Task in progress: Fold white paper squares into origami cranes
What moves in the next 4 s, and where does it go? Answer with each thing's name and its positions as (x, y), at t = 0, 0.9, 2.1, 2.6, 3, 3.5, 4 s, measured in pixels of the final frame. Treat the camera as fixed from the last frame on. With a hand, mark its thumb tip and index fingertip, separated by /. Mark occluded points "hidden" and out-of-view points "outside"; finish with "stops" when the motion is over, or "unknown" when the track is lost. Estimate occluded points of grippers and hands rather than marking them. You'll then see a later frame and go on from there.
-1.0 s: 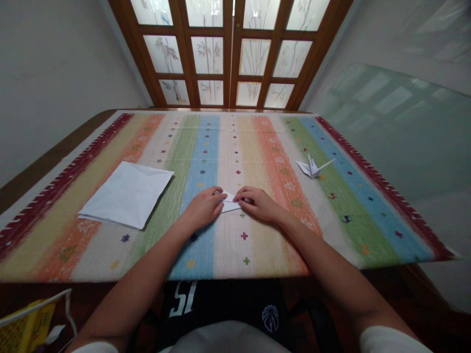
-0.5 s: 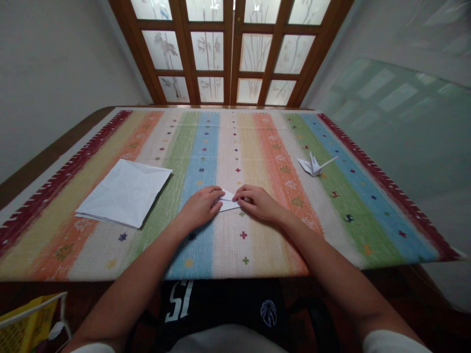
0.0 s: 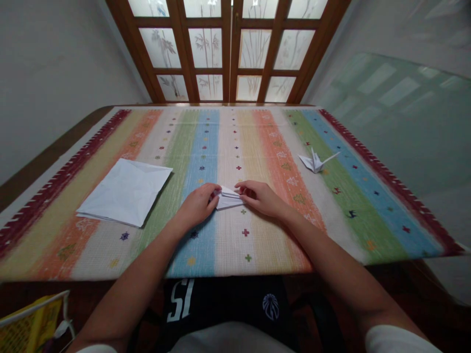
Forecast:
partly folded white origami paper: (229, 198) (232, 201) (230, 196) (228, 195) (233, 197) (236, 205) (235, 210)
left hand: (217, 197)/(222, 192) (226, 212)/(228, 196) (232, 212)/(231, 184) (233, 206)/(231, 185) (224, 207)/(231, 184) (222, 203)/(235, 187) (226, 199)/(232, 198)
right hand: (241, 197)/(233, 192) (243, 195)/(243, 198) (231, 209)/(234, 209) (235, 204)/(231, 201) (238, 190)/(237, 181) (238, 196)/(235, 192) (236, 198)/(233, 191)

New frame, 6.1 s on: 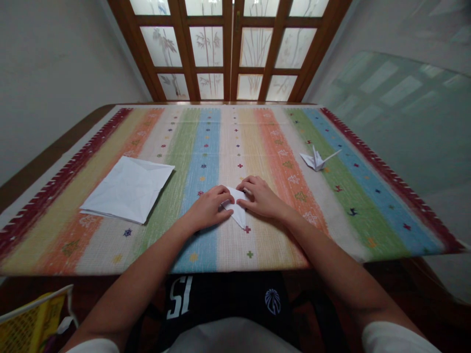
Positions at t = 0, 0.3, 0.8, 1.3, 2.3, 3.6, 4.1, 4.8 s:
partly folded white origami paper: (237, 206) (239, 206) (234, 204) (234, 200) (238, 196) (232, 193) (235, 194) (241, 198)
left hand: (231, 210)/(234, 206) (232, 202)/(231, 203) (221, 195)/(227, 188) (228, 211)/(229, 192) (225, 201)/(232, 191) (237, 203)/(235, 188) (232, 201)/(235, 182) (241, 211)/(241, 184)
right hand: (237, 201)/(236, 195) (236, 199)/(234, 194) (240, 201)/(231, 207) (244, 214)/(238, 198) (242, 194)/(247, 176) (244, 203)/(229, 188) (239, 193)/(238, 185) (249, 191)/(246, 191)

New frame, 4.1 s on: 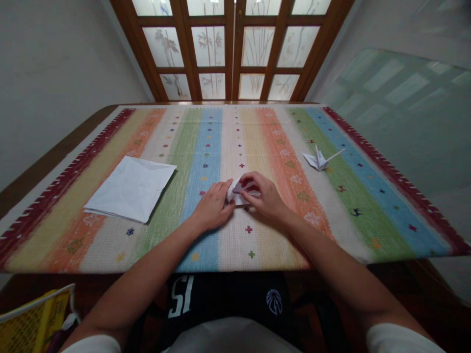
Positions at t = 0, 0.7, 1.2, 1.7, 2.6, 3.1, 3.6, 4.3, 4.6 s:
partly folded white origami paper: (236, 194) (242, 198) (243, 196) (241, 194) (238, 199) (237, 199) (237, 197) (237, 206) (236, 205)
left hand: (234, 201)/(237, 182) (242, 211)/(243, 183) (236, 203)/(242, 182) (234, 197)/(234, 191) (230, 199)/(234, 196) (236, 212)/(238, 196) (228, 198)/(232, 196) (228, 200)/(236, 201) (226, 209)/(237, 201)
right hand: (240, 192)/(239, 185) (251, 191)/(247, 191) (247, 197)/(240, 182) (252, 172)/(245, 173) (243, 194)/(236, 191) (241, 202)/(234, 192) (246, 206)/(244, 209) (245, 202)/(239, 205) (245, 204)/(240, 205)

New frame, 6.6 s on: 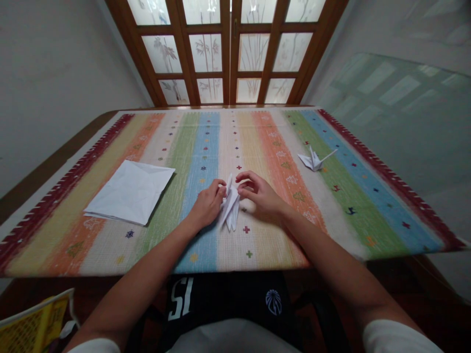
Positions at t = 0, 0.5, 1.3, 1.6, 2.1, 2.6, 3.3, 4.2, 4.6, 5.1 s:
partly folded white origami paper: (230, 203) (225, 189) (230, 191) (230, 190) (231, 193) (234, 196) (231, 197) (230, 199) stops
left hand: (225, 188)/(228, 190) (227, 189)/(220, 172) (226, 194)/(232, 187) (227, 188)/(230, 196) (228, 192)/(222, 174) (227, 192)/(225, 191) (221, 200)/(230, 196) (226, 210)/(225, 212) (225, 207)/(225, 213) (219, 207)/(223, 209)
right hand: (236, 193)/(236, 183) (236, 200)/(232, 192) (239, 203)/(234, 192) (241, 194)/(236, 195) (237, 194)/(242, 183) (238, 191)/(244, 183) (240, 199)/(236, 200) (236, 209)/(232, 207) (235, 203)/(234, 207) (233, 199)/(226, 195)

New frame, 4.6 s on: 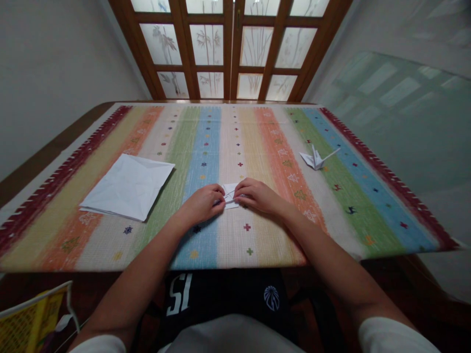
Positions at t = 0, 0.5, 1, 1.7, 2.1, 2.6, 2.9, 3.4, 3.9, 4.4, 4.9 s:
partly folded white origami paper: (230, 196) (228, 197) (230, 199) (229, 199) (229, 199) (231, 198) (233, 198) (238, 200) (239, 190) (232, 183) (228, 189)
left hand: (224, 204)/(225, 210) (219, 204)/(223, 206) (221, 202)/(226, 206) (220, 202)/(221, 201) (220, 201)/(222, 205) (225, 203)/(231, 204) (228, 202)/(230, 204) (228, 203)/(232, 204) (228, 195)/(234, 191) (223, 191)/(228, 183) (230, 192)/(226, 178)
right hand: (235, 200)/(233, 204) (233, 196)/(226, 192) (237, 199)/(229, 197) (236, 199)/(228, 195) (235, 199)/(231, 200) (235, 198)/(232, 200) (235, 198)/(231, 198) (236, 193)/(235, 195) unknown

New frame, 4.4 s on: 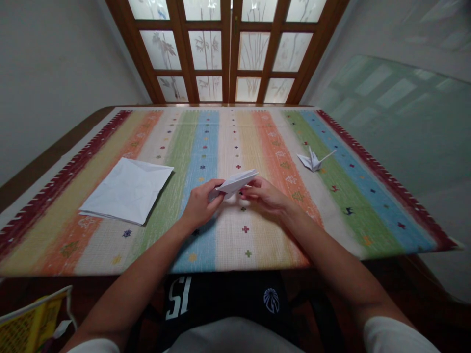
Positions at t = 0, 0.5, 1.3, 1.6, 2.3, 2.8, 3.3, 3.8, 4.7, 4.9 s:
partly folded white origami paper: (231, 185) (227, 192) (222, 210) (225, 203) (227, 201) (227, 199) (225, 200) (227, 203) (233, 203) (236, 203)
left hand: (222, 193)/(227, 186) (229, 195)/(225, 180) (228, 210)/(226, 196) (218, 202)/(216, 201) (226, 216)/(224, 210) (221, 206)/(222, 210) (217, 206)/(218, 209) (218, 206)/(222, 207) (228, 208)/(232, 207) (233, 209)/(231, 207)
right hand: (240, 192)/(237, 183) (234, 193)/(233, 183) (233, 213)/(230, 212) (234, 206)/(231, 206) (235, 211)/(236, 210) (233, 201)/(233, 203) (234, 203)/(229, 203) (233, 202)/(228, 202) (233, 202)/(232, 203) (235, 208)/(233, 202)

